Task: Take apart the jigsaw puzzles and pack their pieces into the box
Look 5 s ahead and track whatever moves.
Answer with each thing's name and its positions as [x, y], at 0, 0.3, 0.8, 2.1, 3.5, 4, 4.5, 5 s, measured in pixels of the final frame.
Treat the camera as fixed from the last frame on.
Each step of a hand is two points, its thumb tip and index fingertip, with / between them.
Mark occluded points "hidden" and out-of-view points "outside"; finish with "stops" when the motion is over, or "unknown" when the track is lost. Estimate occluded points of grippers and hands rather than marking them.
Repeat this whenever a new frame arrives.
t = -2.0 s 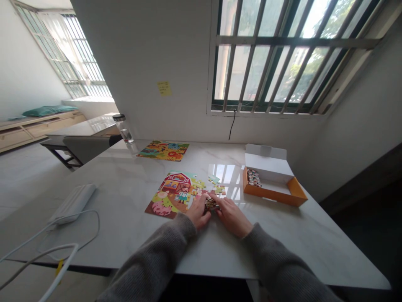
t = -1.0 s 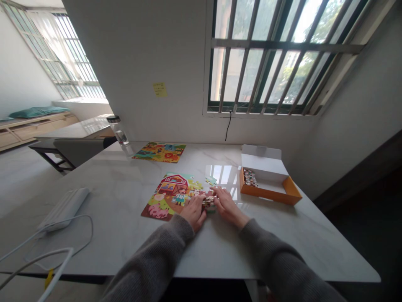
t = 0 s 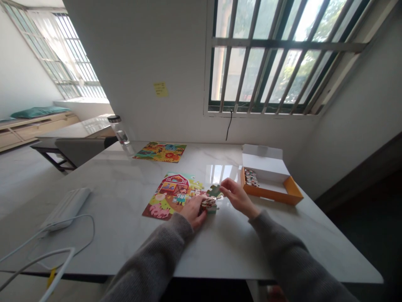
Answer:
farm jigsaw puzzle: [173, 195] [173, 195] [173, 195] [173, 195] [177, 195] [188, 195] [190, 191] [188, 190]
stack of puzzle pieces: [209, 204] [208, 207] [209, 206] [209, 211] [212, 202] [213, 204] [223, 190] [223, 190]
green puzzle piece: [215, 190] [211, 210] hidden hidden hidden hidden hidden hidden
yellow-green puzzle piece: [218, 192] [218, 192] [217, 192] [210, 216] hidden hidden hidden hidden
left hand: [205, 211]/[209, 201] [204, 217]/[207, 202] [204, 215]/[208, 201] [205, 219]/[209, 206] [170, 194]/[168, 187] [185, 212]/[183, 202] [198, 227]/[202, 211] [201, 208]/[208, 207]
right hand: [218, 188]/[220, 189] [218, 212]/[220, 215] [222, 195]/[215, 187] [211, 199]/[214, 194] [213, 212]/[208, 199] [212, 213]/[207, 199] [220, 195]/[219, 187] [219, 195]/[218, 185]

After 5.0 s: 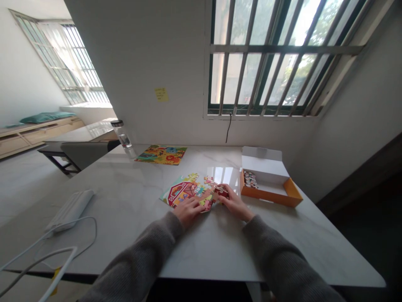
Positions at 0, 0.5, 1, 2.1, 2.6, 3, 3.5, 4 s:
stack of puzzle pieces: [221, 192] [219, 189] [212, 194] [218, 193] [214, 196] [209, 200] [205, 204] [205, 207]
teal puzzle piece: hidden [202, 205] [204, 213] [204, 213] [203, 208] hidden hidden hidden
left hand: [200, 210]/[207, 209] [196, 201]/[202, 200] [195, 199]/[201, 200] [199, 216]/[204, 201] [200, 213]/[204, 202] [205, 214]/[206, 207] [201, 213]/[200, 195] [204, 216]/[205, 194]
right hand: [218, 197]/[217, 187] [216, 195]/[215, 182] [209, 200]/[208, 188] [221, 190]/[219, 182] [213, 197]/[215, 189] [208, 207]/[209, 198] [213, 211]/[207, 197] [210, 215]/[203, 199]

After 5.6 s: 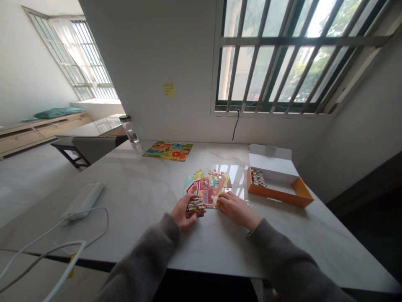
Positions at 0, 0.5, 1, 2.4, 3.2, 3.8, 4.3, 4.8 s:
stack of puzzle pieces: [196, 206] [205, 209] stops
left hand: [197, 215]/[198, 198] [205, 219]/[207, 200] stops
right hand: [219, 207]/[218, 206] [218, 202]/[214, 196] [217, 203]/[212, 197] [223, 202]/[215, 202] [209, 173]/[213, 168] [211, 187]/[210, 182] [209, 219]/[206, 215] [223, 179]/[221, 178]

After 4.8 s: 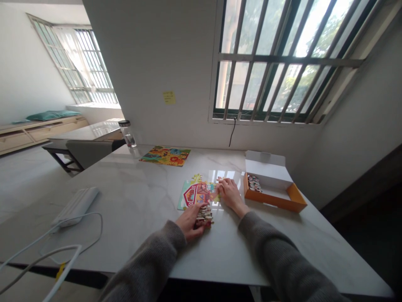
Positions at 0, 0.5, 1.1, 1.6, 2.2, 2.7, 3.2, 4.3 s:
right hand: [221, 185]/[218, 184] [219, 179]/[223, 178] [226, 174]/[224, 174] [203, 207]/[195, 202] [217, 199]/[216, 193] [211, 216]/[216, 214] [213, 217]/[214, 218] [207, 231]/[204, 204]

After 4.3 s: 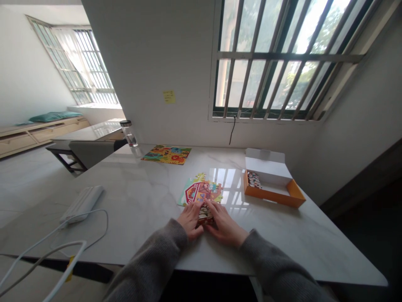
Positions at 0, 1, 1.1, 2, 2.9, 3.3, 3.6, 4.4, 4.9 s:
stack of puzzle pieces: [204, 212] [215, 208] [215, 208] hidden [219, 202] [220, 201] [221, 201] [217, 205] [217, 209]
red barn puzzle pieces: hidden hidden hidden [197, 189] [207, 208] stops
left hand: [201, 226]/[205, 203] [188, 207]/[194, 199] [189, 205]/[195, 201] [191, 189]/[196, 185] [208, 207]/[213, 193] [209, 209]/[210, 198] [205, 208]/[209, 196] [215, 215]/[212, 196] [210, 217]/[212, 198]
right hand: [209, 226]/[205, 200] [213, 217]/[212, 201] [213, 217]/[212, 201] unknown

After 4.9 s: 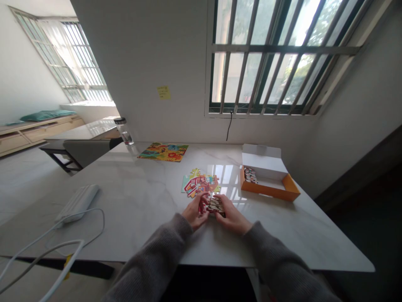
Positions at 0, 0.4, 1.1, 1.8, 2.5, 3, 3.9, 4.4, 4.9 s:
red barn puzzle pieces: [203, 205] [202, 211] [204, 213] [204, 212] [213, 227] [213, 227] [214, 220] hidden hidden
left hand: [207, 212]/[208, 193] [198, 218]/[204, 202] [207, 213]/[203, 213] [212, 217]/[203, 217] [194, 196]/[191, 185] [200, 211]/[200, 200] [212, 224]/[216, 217] [209, 221]/[209, 201] [207, 222]/[207, 197]
right hand: [218, 214]/[213, 197] [221, 208]/[217, 193] [220, 209]/[216, 194] [211, 208]/[208, 199] [209, 214]/[207, 194] [211, 210]/[208, 193] [216, 203]/[212, 191] [215, 198]/[210, 201] [205, 211]/[202, 198]

